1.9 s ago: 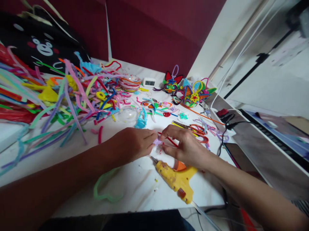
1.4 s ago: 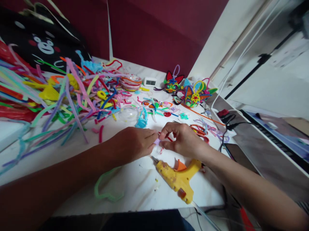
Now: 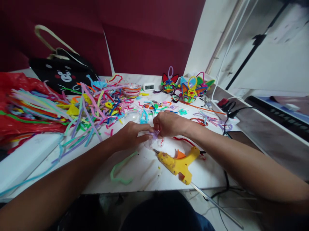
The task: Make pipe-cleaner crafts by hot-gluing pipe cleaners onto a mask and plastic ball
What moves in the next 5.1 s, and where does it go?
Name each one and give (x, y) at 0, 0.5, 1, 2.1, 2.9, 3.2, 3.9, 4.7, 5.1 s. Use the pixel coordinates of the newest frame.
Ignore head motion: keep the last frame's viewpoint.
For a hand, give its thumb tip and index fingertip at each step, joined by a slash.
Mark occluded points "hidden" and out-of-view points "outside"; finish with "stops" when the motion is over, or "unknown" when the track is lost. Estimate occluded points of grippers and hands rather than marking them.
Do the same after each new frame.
clear plastic ball with purple spiral: (154, 139) (155, 139) (154, 139) (155, 135) (155, 136) (154, 137) (156, 134) (154, 132) (154, 131)
red pipe cleaner: (181, 139) (181, 139) (187, 141) (188, 140) (172, 129) (175, 129) (188, 135) stops
yellow hot glue gun: (179, 166) (179, 166) (179, 166) (179, 166) (179, 166) (179, 166) (179, 166) (177, 165) (184, 156)
left hand: (151, 136)/(153, 134) (150, 135)/(153, 134) (149, 135)/(153, 134) (150, 139)/(159, 139) (152, 139)/(158, 133) (153, 144)/(156, 129) (151, 137)/(155, 126) (154, 135)/(157, 125) (152, 135)/(157, 125)
right hand: (159, 136)/(157, 132) (159, 136)/(156, 131) (159, 134)/(157, 132) (164, 129)/(158, 130) (173, 130)/(171, 131) (176, 129)/(175, 131) (194, 146)/(177, 141) (187, 164)/(174, 157) (194, 161)/(180, 147)

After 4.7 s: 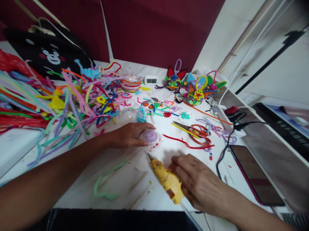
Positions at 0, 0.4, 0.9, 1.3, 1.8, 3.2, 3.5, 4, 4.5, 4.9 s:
yellow hot glue gun: (170, 182) (180, 173) (182, 179) (187, 171) (180, 169) (179, 168) (180, 167) (179, 168) (181, 166) (179, 169)
right hand: (182, 183)/(169, 172) (191, 182)/(177, 164) (192, 185)/(177, 170) (202, 180)/(184, 163) (184, 180)/(175, 164) (180, 171)/(176, 168) (181, 172)/(177, 168) (180, 172)/(176, 168) (183, 170)/(179, 168) (179, 172)/(176, 169)

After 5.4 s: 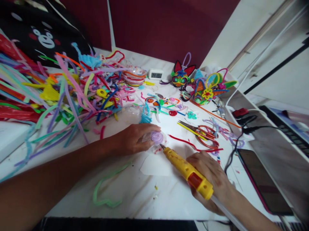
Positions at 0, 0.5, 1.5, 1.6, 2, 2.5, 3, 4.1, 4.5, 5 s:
yellow hot glue gun: (190, 173) (191, 173) (188, 174) (190, 174) (192, 169) (191, 171) (188, 173) (191, 163) (191, 169) (186, 173)
right hand: (190, 177)/(186, 174) (191, 177)/(188, 175) (189, 178)/(186, 173) (190, 178)/(187, 173) (192, 174)/(189, 170) (192, 176)/(188, 172) (189, 180)/(186, 174) (192, 171)/(189, 166) (194, 175)/(190, 171) (196, 185)/(187, 167)

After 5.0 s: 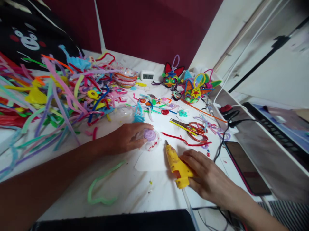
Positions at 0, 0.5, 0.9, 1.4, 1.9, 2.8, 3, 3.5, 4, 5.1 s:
red pipe cleaner: (186, 142) (170, 135) (168, 139) (160, 141) (159, 141) (169, 141) (168, 141) (168, 136) (195, 126) (186, 113)
left hand: (146, 140)/(153, 129) (146, 139)/(153, 130) (146, 140)/(153, 130) (146, 140)/(153, 130) (147, 142)/(153, 130) (149, 144)/(154, 134) (149, 143)/(153, 135) (148, 143)/(153, 135) (148, 143)/(152, 137) (147, 143)/(153, 134)
right hand: (187, 176)/(179, 161) (174, 136)/(172, 136) (172, 140)/(169, 142) (165, 142)/(163, 143) (165, 141)/(162, 143) (158, 142)/(159, 143) (158, 142)/(159, 143) (162, 141)/(160, 141) (162, 138)/(159, 139) (161, 136)/(158, 138)

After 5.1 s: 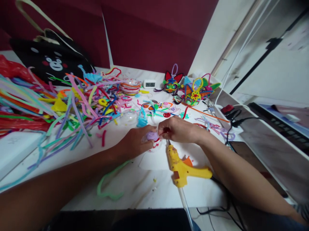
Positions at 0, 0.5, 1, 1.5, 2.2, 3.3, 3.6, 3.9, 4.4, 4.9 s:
red pipe cleaner: (185, 113) (182, 110) (180, 109) (177, 109) (183, 109) (179, 114) (176, 112) (178, 112) (181, 116) (166, 131)
left hand: (150, 142)/(156, 134) (151, 142)/(156, 135) (152, 142)/(155, 134) (154, 142)/(157, 125) (155, 146)/(151, 132) (149, 142)/(150, 133) (149, 142)/(151, 133) (153, 149)/(151, 133) (149, 148)/(150, 131) (149, 151)/(150, 133)
right hand: (163, 136)/(161, 137) (162, 133)/(161, 136) (159, 134)/(156, 134) (161, 133)/(152, 136) (161, 134)/(151, 136) (161, 134)/(153, 137) stops

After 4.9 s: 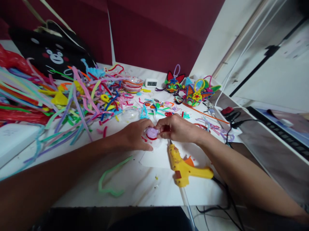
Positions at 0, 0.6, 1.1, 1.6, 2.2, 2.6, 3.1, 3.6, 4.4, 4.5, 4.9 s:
red pipe cleaner: (169, 129) (164, 130) (152, 139) (156, 137) (155, 138) (164, 137) (163, 137) (165, 138) (157, 138) stops
yellow hot glue gun: (182, 169) (182, 169) (182, 169) (182, 169) (182, 169) (182, 169) (180, 168) (196, 173) (187, 140) (186, 140) (184, 141)
left hand: (151, 149)/(152, 130) (151, 138)/(153, 132) (152, 144)/(153, 131) (152, 141)/(153, 134) (149, 140)/(152, 135) stops
right hand: (160, 136)/(157, 134) (160, 134)/(156, 133) (159, 135)/(157, 134) (159, 135)/(157, 134) (160, 136)/(157, 135) (172, 138)/(168, 136) (195, 176)/(182, 164) (210, 185)/(194, 171) (190, 150)/(187, 155) (190, 150)/(187, 155) (187, 151)/(185, 155)

